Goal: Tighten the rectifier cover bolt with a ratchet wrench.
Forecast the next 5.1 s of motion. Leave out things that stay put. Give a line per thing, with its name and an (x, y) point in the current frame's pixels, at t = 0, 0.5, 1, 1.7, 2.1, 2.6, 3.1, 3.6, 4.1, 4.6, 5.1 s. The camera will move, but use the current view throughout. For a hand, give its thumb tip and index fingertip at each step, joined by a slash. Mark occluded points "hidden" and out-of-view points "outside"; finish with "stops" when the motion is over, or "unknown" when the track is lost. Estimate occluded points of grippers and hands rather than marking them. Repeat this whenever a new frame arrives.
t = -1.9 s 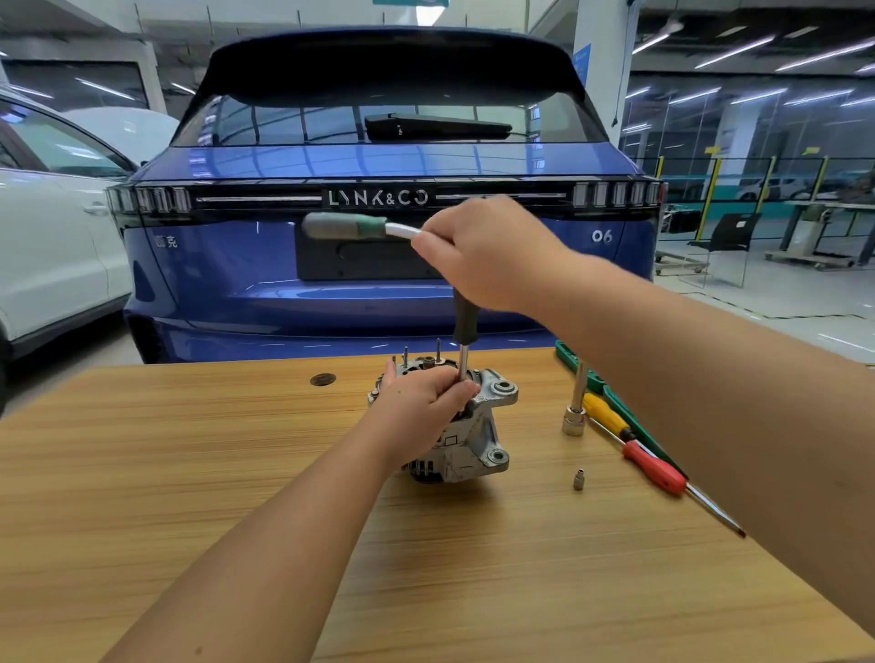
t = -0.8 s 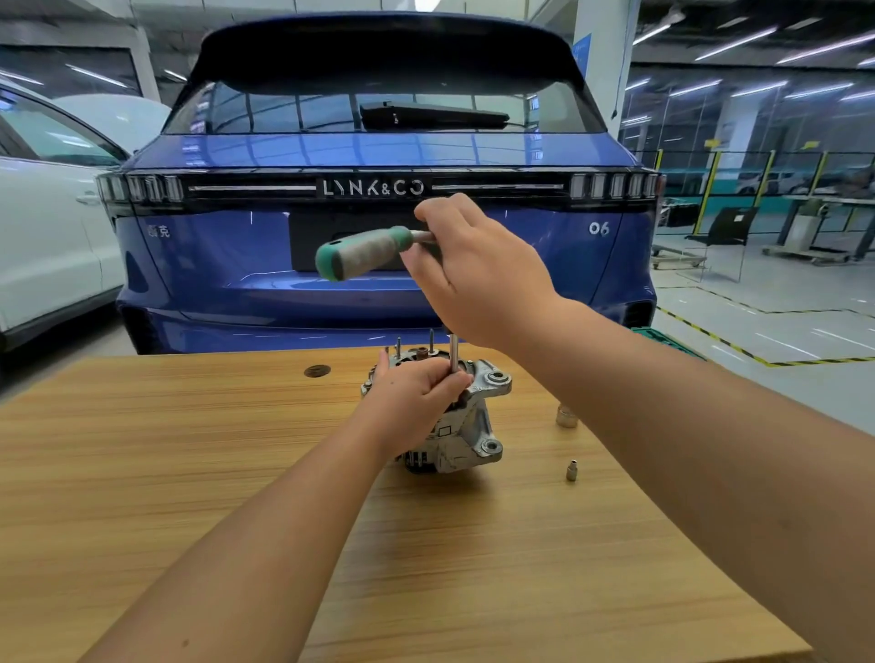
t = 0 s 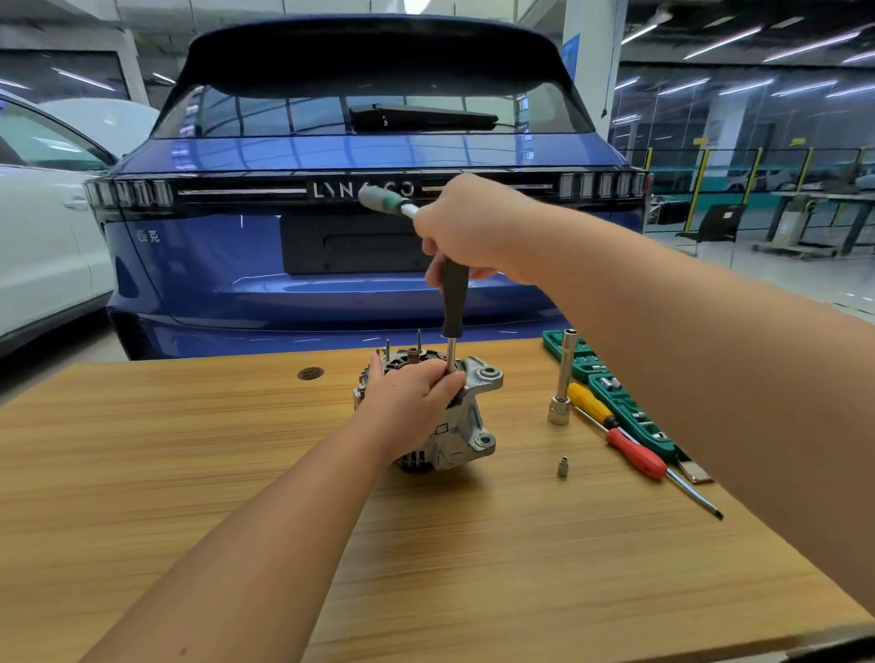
ratchet wrench with green-grey handle and black extension: (396, 205) (441, 246) (369, 231) (491, 235) (396, 240) (411, 207) (441, 250) (374, 247) (383, 214) (525, 218) (426, 229)
right hand: (426, 224)/(427, 249) (440, 241)/(425, 242) (402, 227)/(415, 252) (439, 219)/(420, 206) (410, 243)/(400, 220) (429, 223)/(424, 232) (428, 236)/(412, 228) (400, 239)/(391, 239) (422, 225)/(438, 246) (431, 218)/(426, 222) (431, 243)/(432, 223)

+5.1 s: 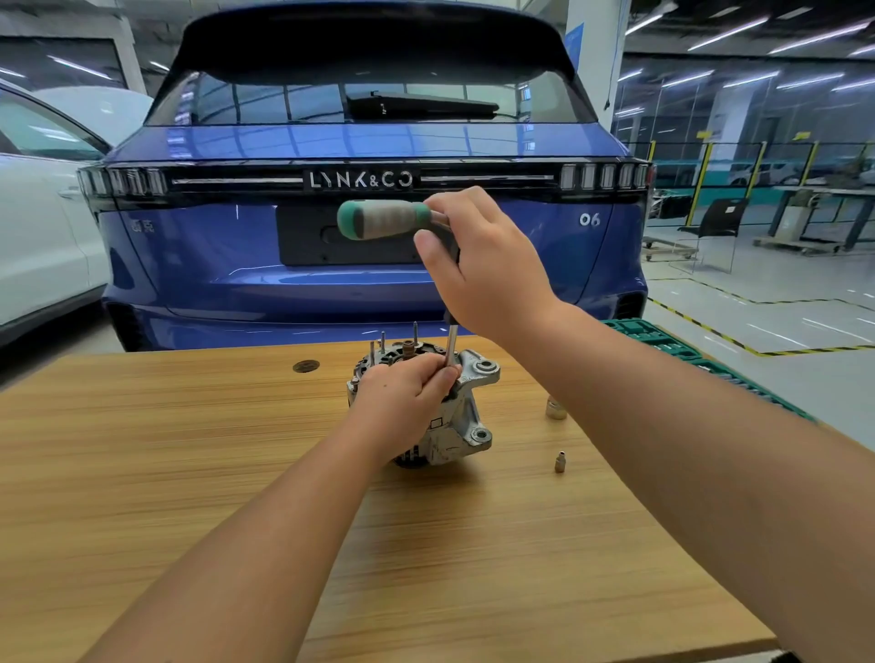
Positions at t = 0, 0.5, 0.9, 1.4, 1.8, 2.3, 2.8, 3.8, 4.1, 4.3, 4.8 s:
ratchet wrench with green-grey handle and black extension: (421, 216) (358, 225) (425, 194) (445, 237) (364, 220) (401, 195) (534, 212) (376, 204) (455, 223) (529, 222) (376, 227)
right hand: (426, 230)/(427, 210) (398, 216)/(385, 221) (438, 216)/(430, 237) (431, 225)/(412, 211) (398, 225)/(402, 211) (417, 226)/(431, 249) (446, 200)/(445, 209) (418, 210)/(438, 236) (435, 209)/(424, 215) (446, 196)/(451, 210) (394, 232)/(397, 223)

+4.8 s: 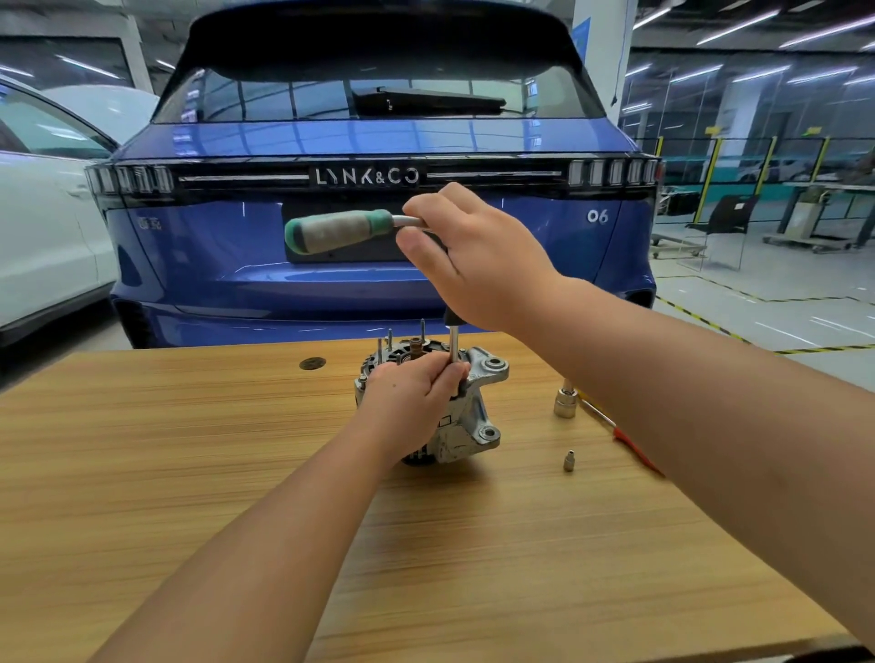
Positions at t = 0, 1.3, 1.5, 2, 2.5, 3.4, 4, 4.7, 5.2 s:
ratchet wrench with green-grey handle and black extension: (384, 223) (384, 226) (350, 219) (561, 215) (402, 231) (439, 191) (395, 242) (444, 191) (527, 195)
right hand: (403, 228)/(406, 219) (398, 229)/(399, 224) (390, 221)/(426, 256) (465, 192)/(455, 200) (405, 232)/(409, 221) (431, 211)/(420, 216) (409, 240)/(412, 201) (441, 212)/(430, 220) (446, 204)/(454, 217)

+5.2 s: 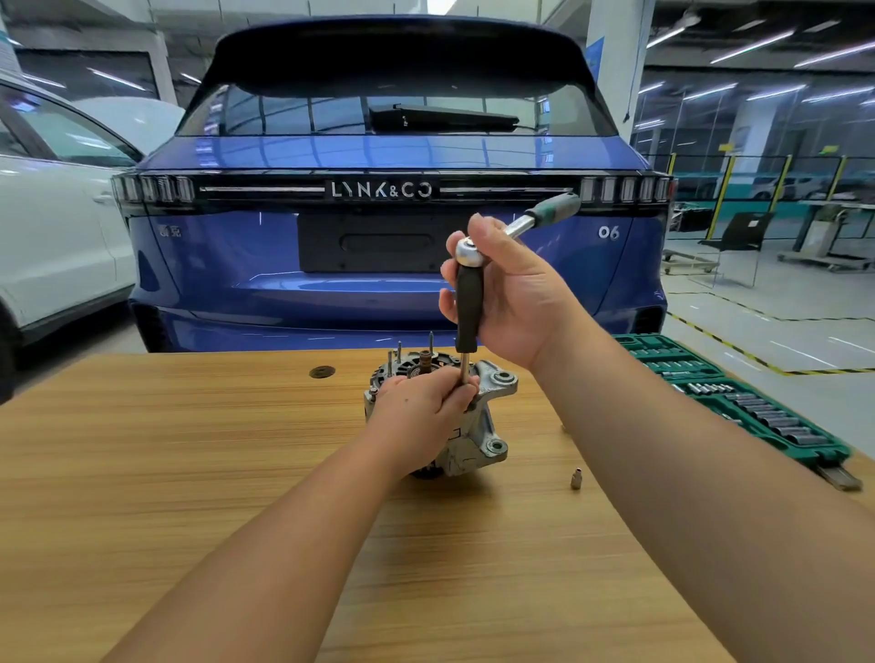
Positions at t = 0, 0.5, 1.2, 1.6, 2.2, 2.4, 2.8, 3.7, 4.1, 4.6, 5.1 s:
ratchet wrench with green-grey handle and black extension: (539, 216) (564, 230) (569, 233) (574, 233) (482, 203) (535, 212) (534, 263) (540, 220) (485, 262) (584, 234) (520, 277)
right hand: (459, 223)/(467, 235) (455, 224)/(461, 229) (457, 228)/(464, 233) (474, 224)/(469, 228) (466, 234)/(472, 244) (483, 234)/(477, 239) (489, 264)/(458, 227) (443, 257)/(454, 230) (493, 239)/(455, 211) (462, 249)/(475, 212) (478, 235)/(452, 215)

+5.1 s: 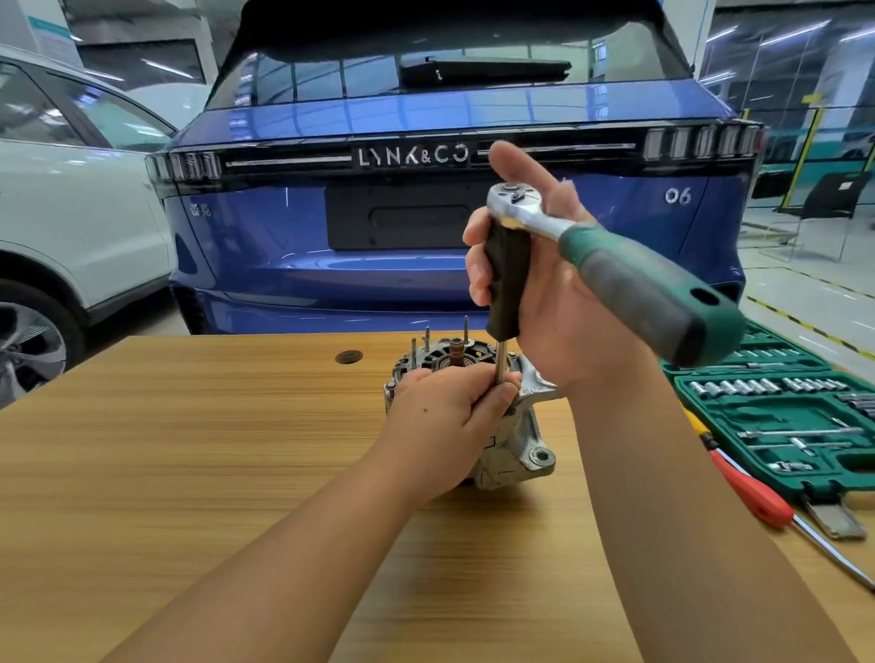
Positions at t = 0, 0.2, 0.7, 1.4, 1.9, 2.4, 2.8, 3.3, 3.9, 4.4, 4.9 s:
ratchet wrench with green-grey handle and black extension: (580, 243) (501, 158) (580, 249) (635, 230) (567, 249) (528, 160) (515, 165) (612, 161) (453, 161) (587, 148) (617, 236)
left hand: (510, 374)/(516, 392) (512, 375)/(518, 400) (509, 372)/(508, 412) (509, 370)/(514, 400) (509, 367)/(514, 394) (510, 370)/(516, 395) (497, 374)/(502, 414) (508, 370)/(512, 394) (511, 372)/(519, 397) (507, 373)/(508, 411) (512, 372)/(516, 403)
right hand: (522, 185)/(485, 162) (497, 196)/(504, 215) (494, 223)/(492, 145) (482, 213)/(503, 146) (540, 187)/(467, 187) (484, 226)/(489, 231) (477, 207)/(493, 255) (494, 232)/(503, 180) (504, 192)/(505, 219) (468, 238)/(488, 180) (594, 179)/(491, 158)

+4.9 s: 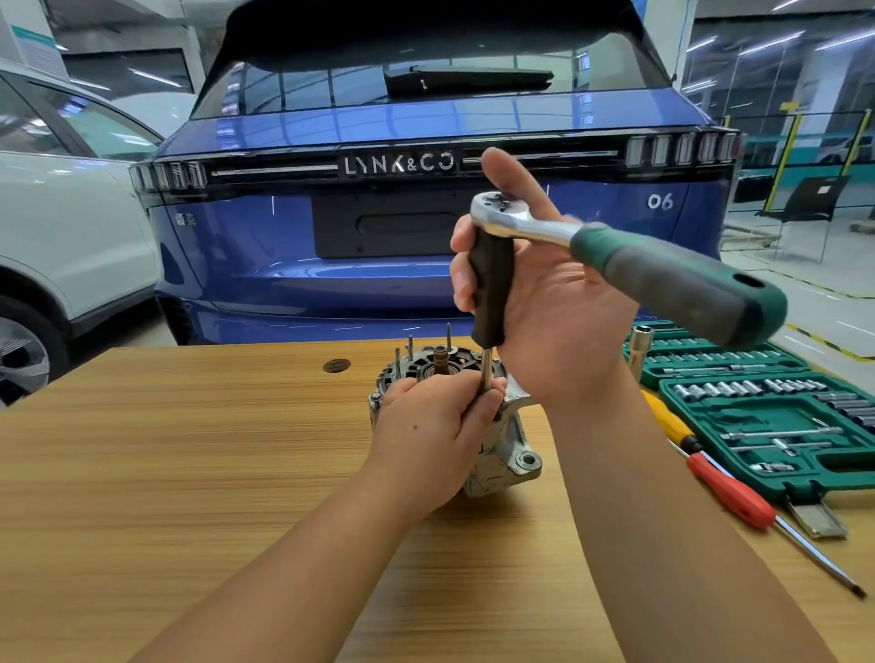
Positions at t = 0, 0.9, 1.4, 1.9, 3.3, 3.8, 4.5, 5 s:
ratchet wrench with green-grey handle and black extension: (589, 245) (642, 216) (546, 245) (626, 225) (646, 236) (649, 245) (640, 190) (633, 234)
left hand: (494, 379)/(500, 410) (487, 378)/(491, 409) (490, 376)/(501, 399) (493, 381)/(497, 414) (491, 380)/(498, 411) (496, 382)/(507, 391) (491, 377)/(500, 398) (495, 380)/(503, 397)
right hand: (562, 189)/(467, 169) (465, 230)/(474, 174) (506, 182)/(464, 191) (459, 225)/(465, 171) (463, 228)/(471, 167) (568, 183)/(470, 183) (468, 241)/(490, 182) (562, 188)/(456, 185)

